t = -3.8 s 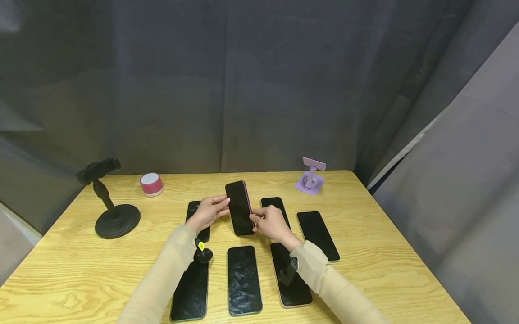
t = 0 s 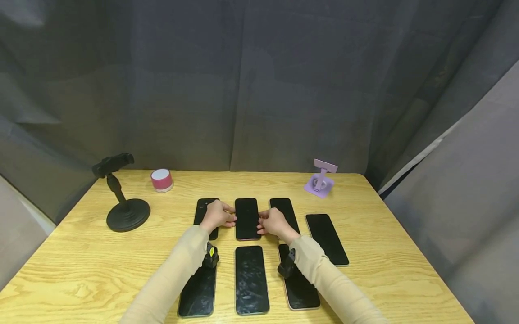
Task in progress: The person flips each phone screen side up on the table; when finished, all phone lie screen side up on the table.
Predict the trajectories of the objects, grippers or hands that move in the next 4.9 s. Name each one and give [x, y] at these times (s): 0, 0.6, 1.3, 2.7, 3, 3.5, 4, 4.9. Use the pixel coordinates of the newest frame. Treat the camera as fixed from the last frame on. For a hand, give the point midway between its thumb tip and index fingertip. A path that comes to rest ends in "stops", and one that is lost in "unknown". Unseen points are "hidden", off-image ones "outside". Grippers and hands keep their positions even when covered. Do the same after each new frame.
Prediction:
left hand: [243, 212] [223, 197] [212, 200] [212, 202] [210, 200] [209, 197] [214, 200] [217, 201]
right hand: [267, 215] [239, 221] [223, 231] [221, 231] [220, 227] [216, 223] [216, 225] [213, 229]

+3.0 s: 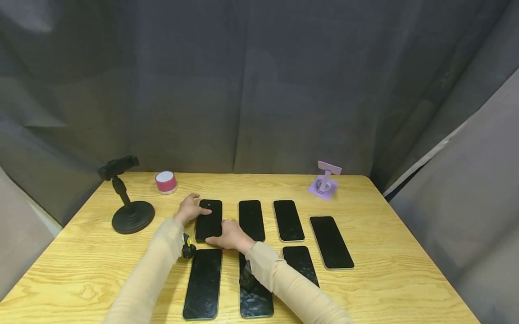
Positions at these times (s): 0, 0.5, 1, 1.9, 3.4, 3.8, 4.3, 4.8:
black smartphone: [209, 221] [210, 217] [212, 214] [212, 213] [215, 209] [214, 210] [213, 211] [213, 214]
right hand: [224, 229] [220, 225] [220, 227] [217, 231] [228, 203] [232, 205] stops

